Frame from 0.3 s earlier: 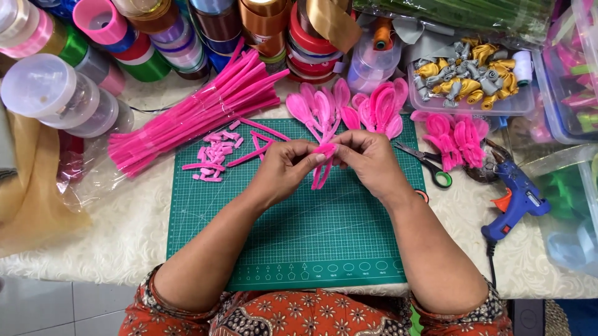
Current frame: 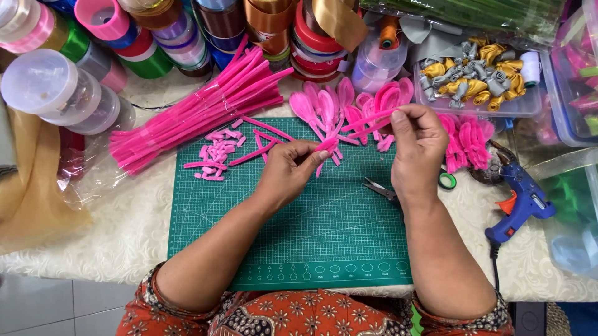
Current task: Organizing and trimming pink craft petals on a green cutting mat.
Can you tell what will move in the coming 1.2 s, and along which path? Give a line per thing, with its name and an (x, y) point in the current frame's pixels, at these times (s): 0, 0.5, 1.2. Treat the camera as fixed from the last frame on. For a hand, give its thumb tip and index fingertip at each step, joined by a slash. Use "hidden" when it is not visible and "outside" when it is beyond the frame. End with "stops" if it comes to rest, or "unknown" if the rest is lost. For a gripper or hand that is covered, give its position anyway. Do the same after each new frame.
folded pink pipe cleaner: (368, 123) (352, 142) (342, 182)
folded pink pipe cleaner: (326, 146) (325, 153) (323, 183)
left hand: (326, 153)/(331, 155) (328, 158)/(331, 161) (323, 169)/(322, 169)
right hand: (397, 111)/(393, 111) (369, 121)/(368, 122) (351, 165)/(346, 165)

